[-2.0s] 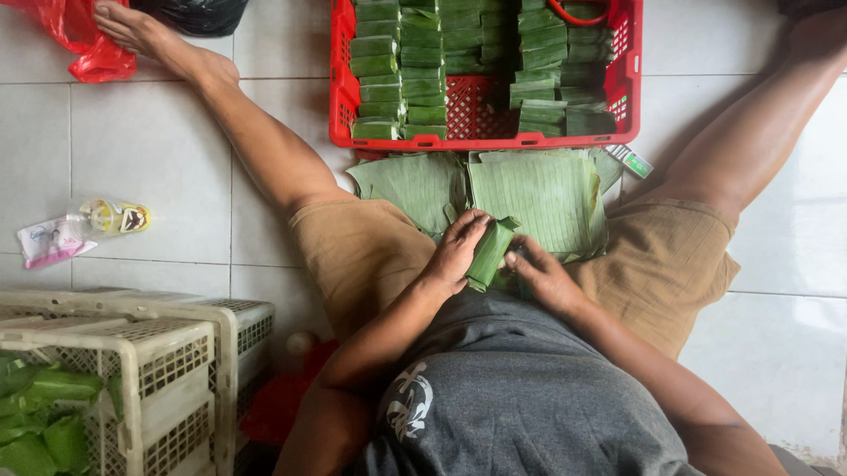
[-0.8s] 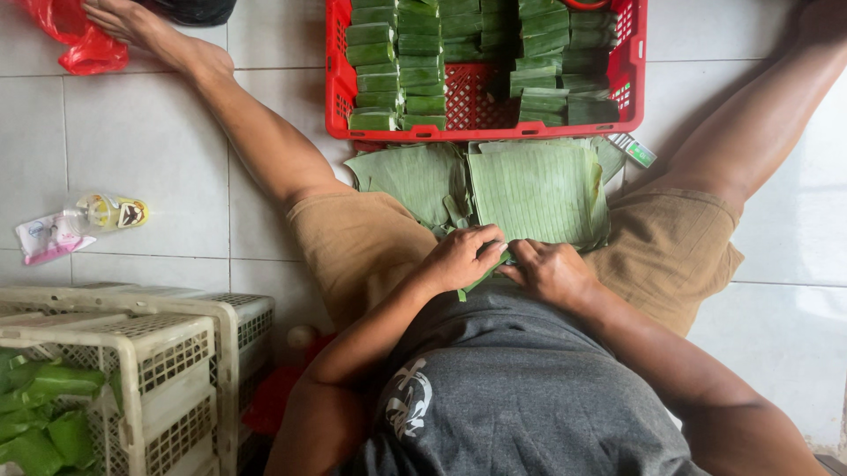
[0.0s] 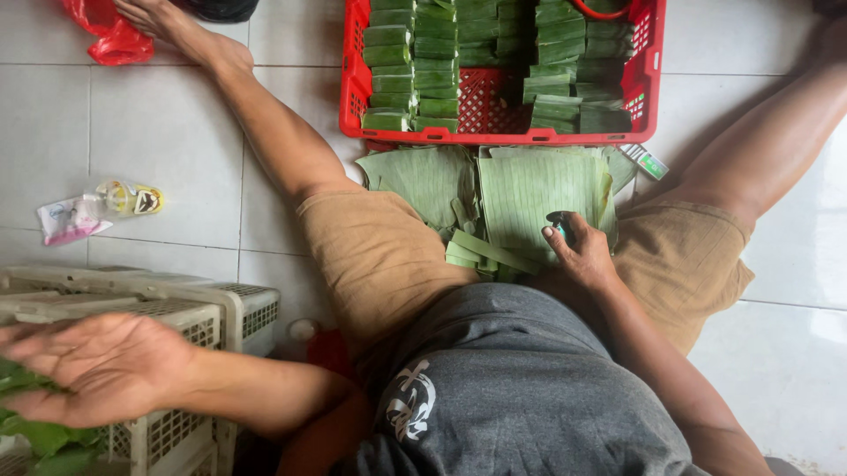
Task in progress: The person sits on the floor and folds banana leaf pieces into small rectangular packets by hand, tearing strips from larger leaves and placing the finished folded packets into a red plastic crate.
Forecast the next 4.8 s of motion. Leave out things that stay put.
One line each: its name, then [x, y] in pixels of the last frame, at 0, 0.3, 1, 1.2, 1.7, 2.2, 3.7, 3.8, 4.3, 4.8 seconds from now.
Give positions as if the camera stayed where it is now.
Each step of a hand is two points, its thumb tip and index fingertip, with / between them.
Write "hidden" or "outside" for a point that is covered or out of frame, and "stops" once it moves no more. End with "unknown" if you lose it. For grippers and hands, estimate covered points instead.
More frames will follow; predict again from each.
small teal stapler: [560, 225] [560, 220] [564, 228] [566, 232] [541, 224] [544, 258] hidden hidden hidden hidden
banana leaf piece: [423, 181] [423, 181] [430, 177] [432, 177] [453, 187] [496, 212] [479, 237] [483, 238] [489, 250] [487, 241]
left hand: outside/[2, 334] [410, 176]/[407, 162] [458, 183]/[444, 177] [459, 183]/[447, 183] [464, 188]/[463, 195] [465, 198]/[467, 183] [480, 219]/[481, 222] [482, 224]/[486, 223] [486, 240]/[493, 236] [485, 224]/[487, 218]
right hand: [547, 231]/[555, 219] [553, 225]/[556, 206] [548, 230]/[553, 222] [546, 229]/[551, 232] [523, 218]/[523, 207] [525, 227]/[516, 221] [587, 145]/[585, 144] [578, 122]/[574, 122] [559, 133]/[562, 131] [578, 139]/[571, 107]

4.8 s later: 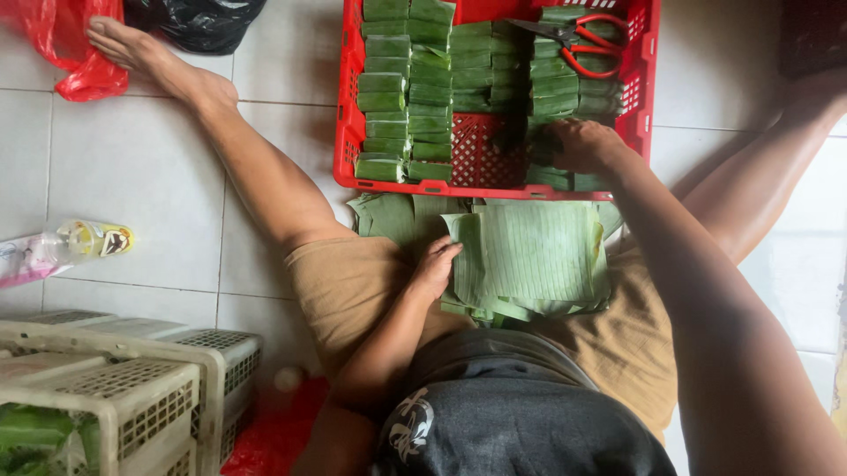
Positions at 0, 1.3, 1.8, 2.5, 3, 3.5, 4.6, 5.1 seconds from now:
small teal stapler: hidden hidden hidden hidden hidden [538, 231] [539, 272] [516, 287]
banana leaf piece: [467, 257] [496, 268] [502, 255] [498, 263] [489, 267] [517, 215] [526, 225] [490, 245]
small dark green leaf packet: [549, 143] [490, 228] [501, 245] [498, 267] [489, 267] [517, 215] [526, 225] [490, 245]
large banana leaf wrapper: [540, 251] [540, 251] [540, 251] [540, 251] [540, 251] [540, 251] [497, 251] [516, 291]
left hand: [464, 239]/[466, 233] [487, 238]/[499, 227] [501, 250]/[508, 231] [490, 257]/[503, 251] [497, 274]/[493, 272] [469, 220]/[461, 233] [446, 216]/[460, 206] [460, 240]/[467, 223]
right hand: [554, 158]/[547, 127] [508, 250]/[511, 232] [526, 271]/[532, 263] [507, 291]/[506, 272] [505, 287]/[504, 265] [516, 232]/[525, 214] [528, 233]/[539, 212] [496, 255]/[503, 244]

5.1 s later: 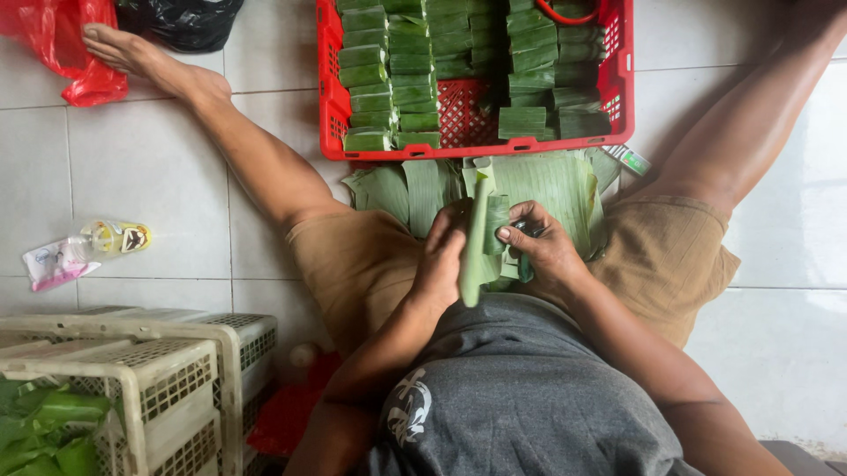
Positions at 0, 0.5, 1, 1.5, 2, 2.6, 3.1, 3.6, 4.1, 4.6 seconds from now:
large banana leaf wrapper: [476, 235] [484, 239] [474, 235] [489, 248] [484, 269] [483, 282] [487, 281] [486, 287] [481, 276] [468, 289]
left hand: [465, 221]/[471, 203] [492, 243]/[499, 234] [495, 242]/[501, 227] [494, 244]/[496, 233] [498, 234]/[497, 217] [485, 239]/[490, 231] [489, 232]/[497, 232] [504, 253]/[493, 248] [489, 228]/[511, 239] [494, 244]/[493, 250]
right hand: [502, 233]/[509, 221] [500, 242]/[493, 238] [481, 265]/[490, 226] [506, 247]/[507, 228] [504, 233]/[503, 207] [510, 233]/[510, 233] [511, 250]/[510, 241] [514, 252]/[515, 242] [521, 230]/[522, 231] [507, 280]/[516, 238]

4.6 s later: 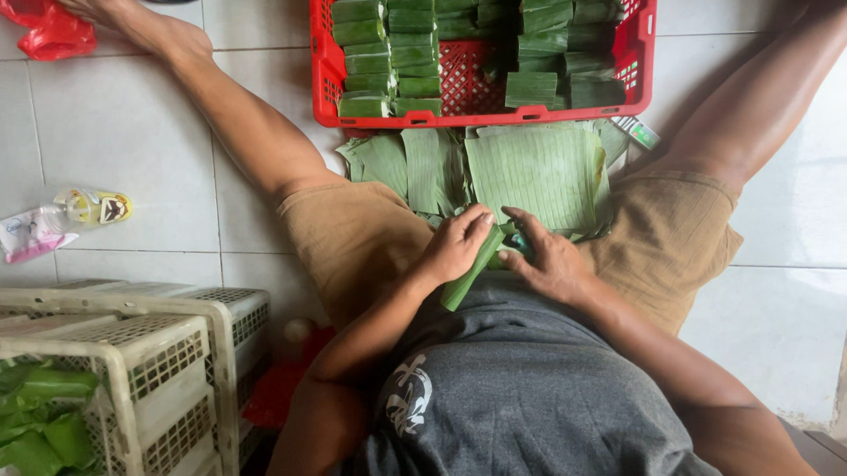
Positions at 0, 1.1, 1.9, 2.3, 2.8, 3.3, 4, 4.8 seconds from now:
small teal stapler: [517, 242] [539, 216] hidden hidden hidden hidden hidden [516, 238]
large banana leaf wrapper: [472, 267] [471, 263] [506, 228] [509, 253] [506, 266] [506, 263] [510, 266] [486, 252]
left hand: [491, 217]/[490, 223] [489, 213]/[500, 225] [515, 237]/[496, 186] [506, 225]/[501, 229] [503, 241]/[509, 234] [493, 232]/[501, 234] [515, 235]/[507, 235] [493, 213]/[494, 219]
right hand: [503, 255]/[514, 211] [516, 230]/[517, 186] [526, 244]/[531, 233] [524, 230]/[525, 222] [524, 246]/[518, 230] [520, 249]/[515, 237] [526, 233]/[524, 230] [505, 256]/[518, 206]

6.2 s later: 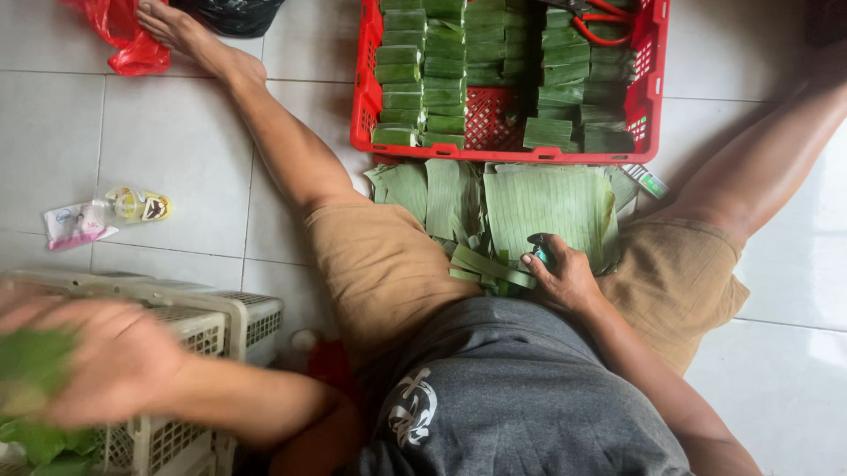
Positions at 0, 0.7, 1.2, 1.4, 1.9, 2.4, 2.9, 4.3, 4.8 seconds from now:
pale banana leaf strip: [443, 197] [440, 186] [421, 207] [428, 219] [444, 222] [446, 219] [450, 222] [503, 243] [496, 237]
left hand: outside/[0, 320] [452, 185]/[412, 154] [421, 187]/[417, 176] [419, 198]/[414, 189] [438, 200]/[438, 195] [439, 199]/[441, 196] [445, 202]/[442, 201] [500, 219]/[507, 221] [493, 221]/[499, 217]
right hand: [525, 258]/[535, 239] [539, 254]/[543, 227] [496, 216]/[495, 211] [469, 205]/[485, 200] [485, 185]/[487, 177] [475, 194]/[472, 182] [484, 197]/[484, 181] [511, 233]/[512, 216] [598, 148]/[591, 137]

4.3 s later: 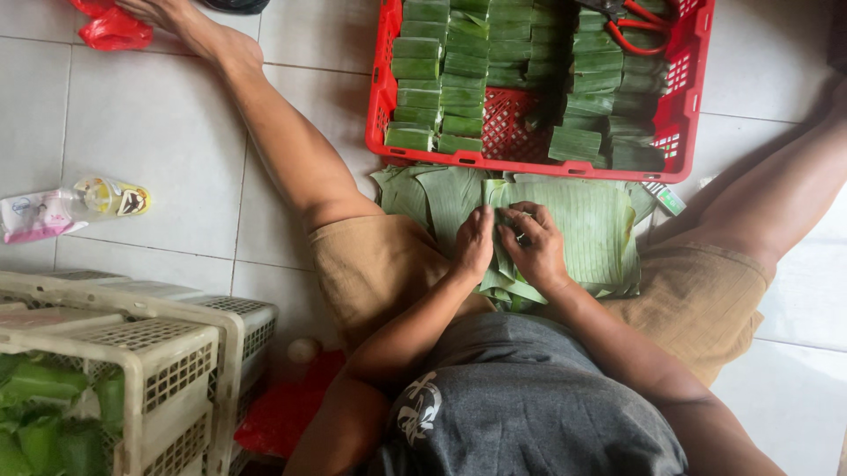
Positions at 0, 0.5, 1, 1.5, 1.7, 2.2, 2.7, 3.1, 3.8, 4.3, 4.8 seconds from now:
pale banana leaf strip: [495, 238] [486, 231] [488, 232] [494, 232] [498, 234] [503, 246] [502, 234] [505, 230] [511, 221] [501, 229] [499, 233]
small dark green leaf packet: [576, 145] [576, 145] [583, 147] [587, 144] [591, 139] [496, 226] [499, 226] [497, 233] [507, 221] [500, 231] [502, 228]
left hand: [490, 212]/[496, 215] [482, 213]/[488, 210] [484, 214]/[493, 209] [491, 214]/[499, 211] [495, 216]/[502, 213] [494, 209]/[501, 206] [496, 215]/[500, 209] [493, 214]/[499, 210] [500, 217]/[512, 209] [491, 227]/[496, 221] [504, 235]/[507, 228]
right hand: [503, 228]/[504, 210] [591, 144]/[585, 132] [578, 170]/[576, 141] [596, 171]/[590, 139] [605, 150]/[602, 121] [515, 250]/[499, 232] [515, 268]/[498, 240] [513, 242]/[510, 221] [527, 223]/[538, 221] [511, 258]/[501, 241] [512, 243]/[513, 224]

